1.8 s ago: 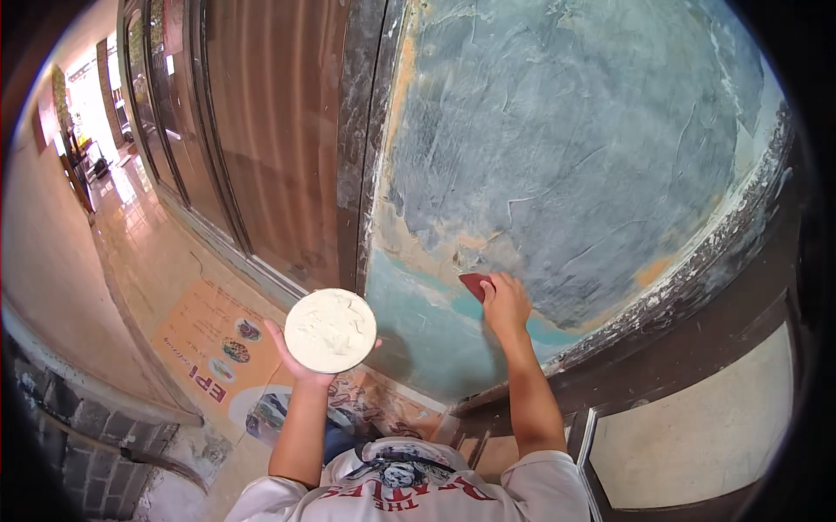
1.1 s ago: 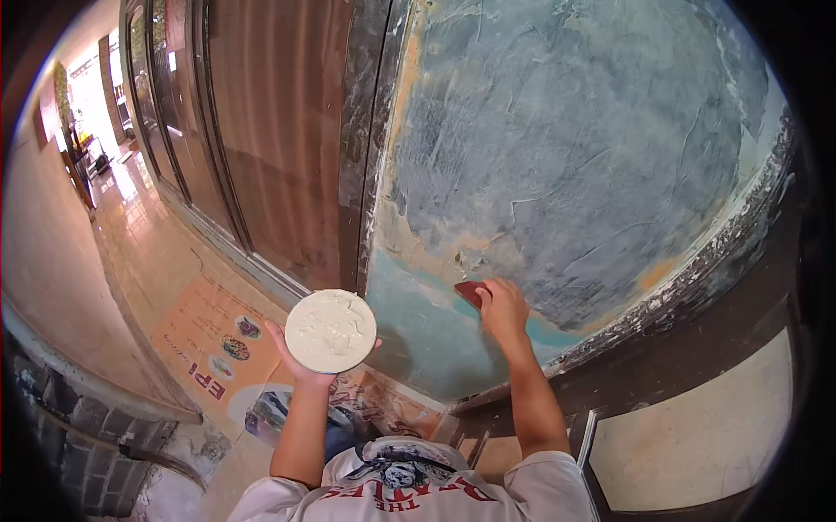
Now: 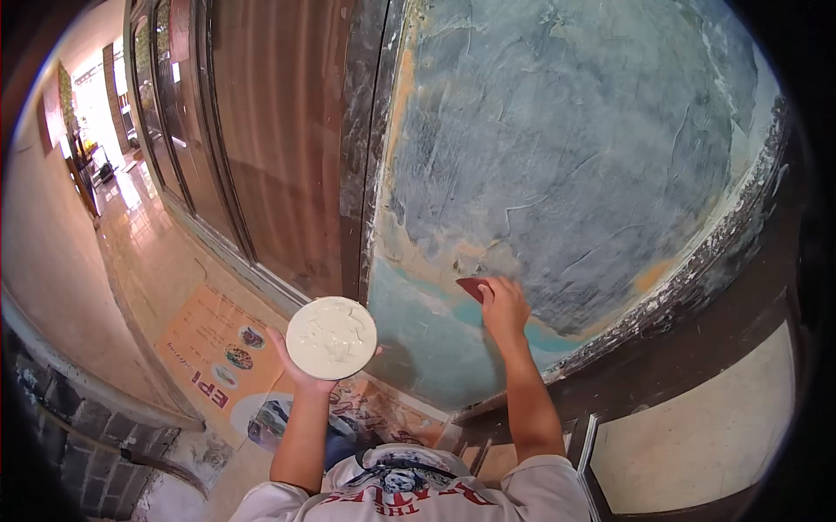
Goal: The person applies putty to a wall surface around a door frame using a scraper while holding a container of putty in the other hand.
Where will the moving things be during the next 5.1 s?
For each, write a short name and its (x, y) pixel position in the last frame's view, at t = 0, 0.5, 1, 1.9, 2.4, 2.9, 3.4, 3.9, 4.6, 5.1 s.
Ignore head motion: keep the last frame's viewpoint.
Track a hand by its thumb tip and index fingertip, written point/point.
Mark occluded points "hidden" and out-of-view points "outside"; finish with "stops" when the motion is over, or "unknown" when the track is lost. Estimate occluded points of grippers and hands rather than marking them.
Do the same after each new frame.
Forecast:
round tub of white putty: (332, 338) (334, 338) (338, 338) (344, 339) (366, 325) (366, 311) (363, 321) (397, 327) (382, 342) (376, 327)
red plastic scraper: (473, 288) (478, 288) (471, 294) (490, 294) (463, 318) (454, 303) (443, 314) (471, 311) (480, 304) (479, 300)
right hand: (482, 287)/(486, 282) (487, 289)/(492, 284) (482, 292)/(485, 287) (498, 291)/(504, 286) (481, 350)/(470, 335) (467, 341)/(450, 325) (451, 348)/(440, 332) (489, 339)/(478, 323) (487, 305)/(489, 300) (482, 304)/(486, 299)

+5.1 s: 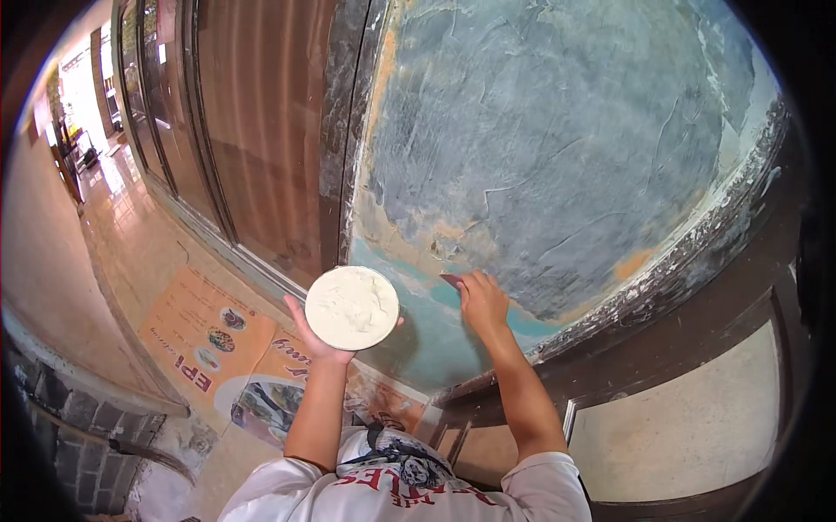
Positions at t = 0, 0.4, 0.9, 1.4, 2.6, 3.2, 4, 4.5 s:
round tub of white putty: (351, 308) (346, 303) (344, 301) (341, 303) (340, 306) (344, 306) (352, 322) (367, 327)
red plastic scraper: (455, 282) (456, 281) (457, 275) (458, 275) (449, 291) (453, 289) (441, 308) (436, 301)
left hand: (283, 298)/(335, 269) (281, 291)/(335, 264) (280, 290)/(334, 261) (276, 293)/(329, 263) (275, 295)/(330, 265) (279, 293)/(334, 265) (275, 309)/(341, 275) (288, 307)/(358, 276)
right hand: (458, 286)/(462, 281) (462, 282)/(467, 279) (465, 278)/(469, 275) (466, 277)/(472, 274) (457, 290)/(461, 287) (460, 291)/(464, 288) (455, 340)/(440, 328) (449, 339)/(432, 324)

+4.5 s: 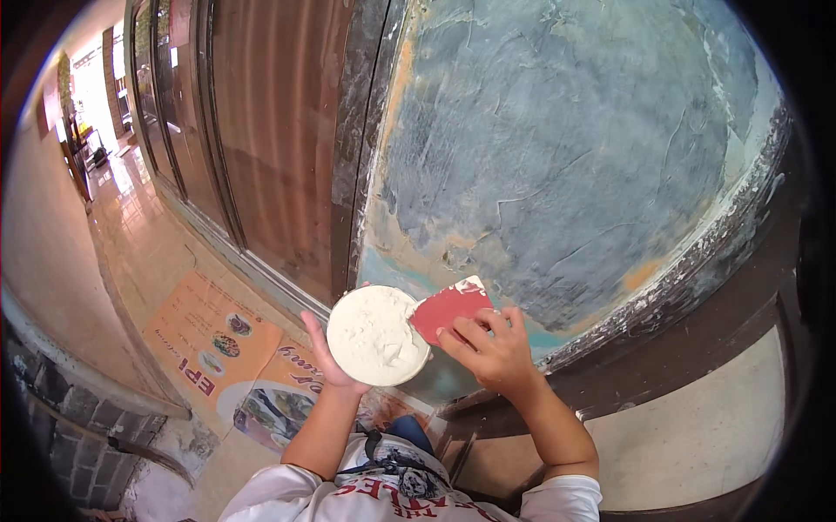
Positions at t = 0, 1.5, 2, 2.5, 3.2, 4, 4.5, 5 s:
round tub of white putty: (379, 335) (374, 325) (363, 322) stops
red plastic scraper: (449, 311) (482, 298) (479, 297) (479, 296) (478, 297) (470, 304) stops
left hand: (300, 313)/(372, 284) (305, 304)/(366, 282) (297, 305)/(358, 282) (294, 308)/(354, 282) stops
right hand: (462, 348)/(445, 333) (491, 305)/(492, 299) (487, 301)/(489, 296) (489, 296)/(493, 292) (487, 299)/(490, 295) stops

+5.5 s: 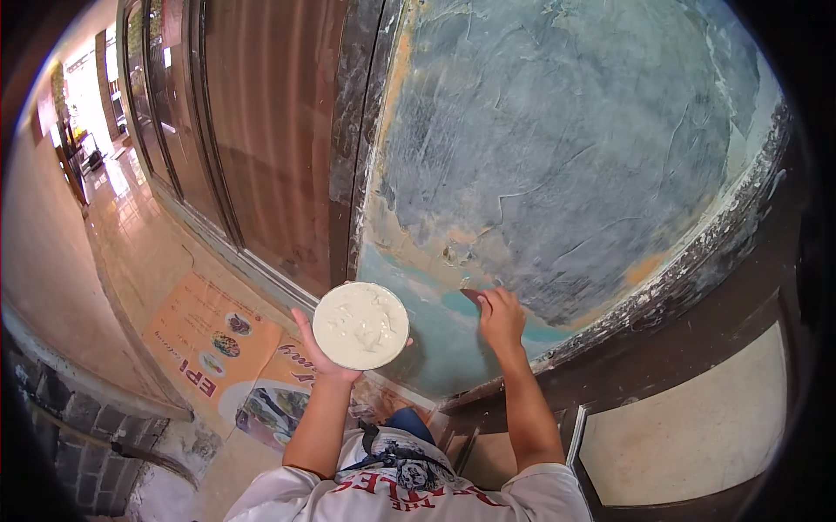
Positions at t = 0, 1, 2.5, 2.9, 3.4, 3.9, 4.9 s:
round tub of white putty: (361, 326) (360, 326) (360, 330) (373, 330) (376, 331) (380, 333) (365, 316)
red plastic scraper: (473, 296) (470, 297) (476, 289) (472, 300) (466, 316) (457, 313) (486, 302)
left hand: (291, 310)/(349, 285) (292, 311)/(346, 285) (292, 313)/(350, 287) (304, 309)/(370, 288) (296, 311)/(368, 284) (302, 311)/(370, 284) (292, 300)/(355, 272)
right hand: (481, 297)/(484, 293) (478, 298)/(481, 293) (484, 288)/(487, 283) (491, 307)/(489, 299) (475, 352)/(462, 338) (463, 350)/(451, 337) (497, 301)/(499, 298)

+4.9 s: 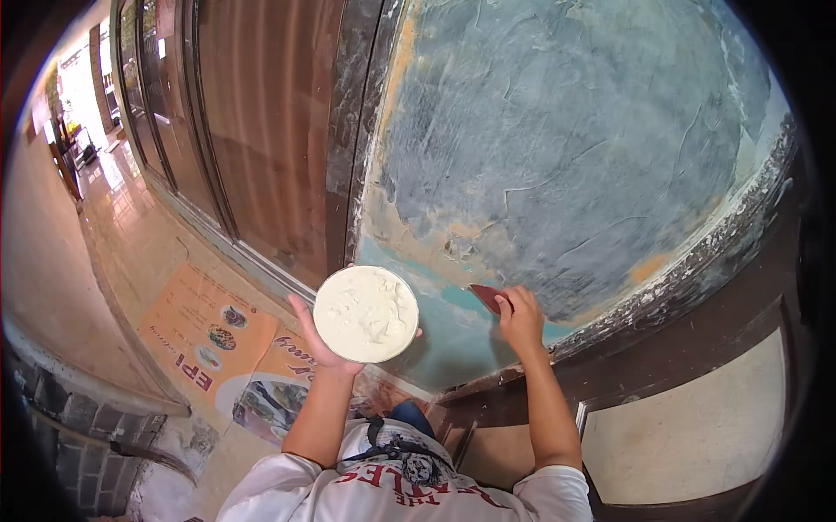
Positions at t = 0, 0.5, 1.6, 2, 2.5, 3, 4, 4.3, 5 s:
round tub of white putty: (366, 313) (366, 308) (351, 323) (349, 327) (351, 334) (353, 335) (358, 335) (359, 336) (368, 340)
red plastic scraper: (489, 298) (483, 296) (488, 289) (491, 288) (485, 293) (481, 295) (481, 302) (496, 286) (451, 327)
left hand: (290, 297)/(356, 268) (292, 293)/(357, 266) (276, 308)/(339, 276) (274, 311)/(339, 280) (278, 318)/(341, 287) (279, 321)/(343, 291) unknown
right hand: (499, 297)/(502, 294) (494, 297)/(497, 294) (499, 292)/(502, 287) (501, 289)/(506, 285) (496, 297)/(499, 292) (491, 297)/(495, 293) (491, 301)/(494, 296) (508, 287)/(510, 282) (460, 365)/(446, 350)

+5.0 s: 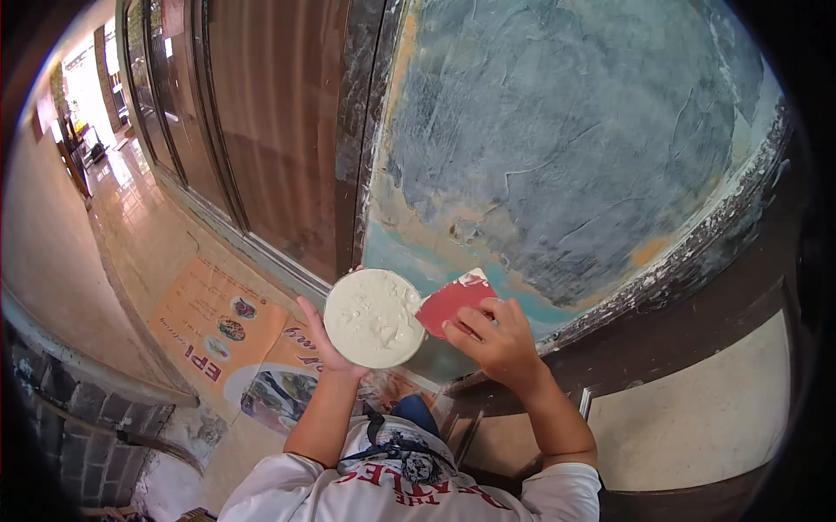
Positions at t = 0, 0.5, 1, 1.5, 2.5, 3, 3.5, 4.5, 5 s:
round tub of white putty: (375, 318) (378, 319) (390, 314) (394, 301) (386, 298) (385, 299) (381, 300) (378, 300) (371, 304)
red plastic scraper: (456, 304) (450, 306) (470, 296) (496, 287) (490, 283) (492, 281) stops
left hand: (297, 298)/(364, 268) (301, 299)/(369, 269) (319, 290)/(385, 266) (325, 277)/(391, 257) (319, 278)/(380, 257) (317, 277)/(381, 256) (314, 281)/(373, 257) (307, 283)/(370, 257) (303, 288)/(363, 263)
right hand: (464, 342)/(451, 326) (460, 338)/(444, 323) (481, 323)/(473, 308) (507, 286)/(511, 281) (501, 284)/(504, 281) (503, 284)/(506, 280) (503, 279)/(507, 275) stops

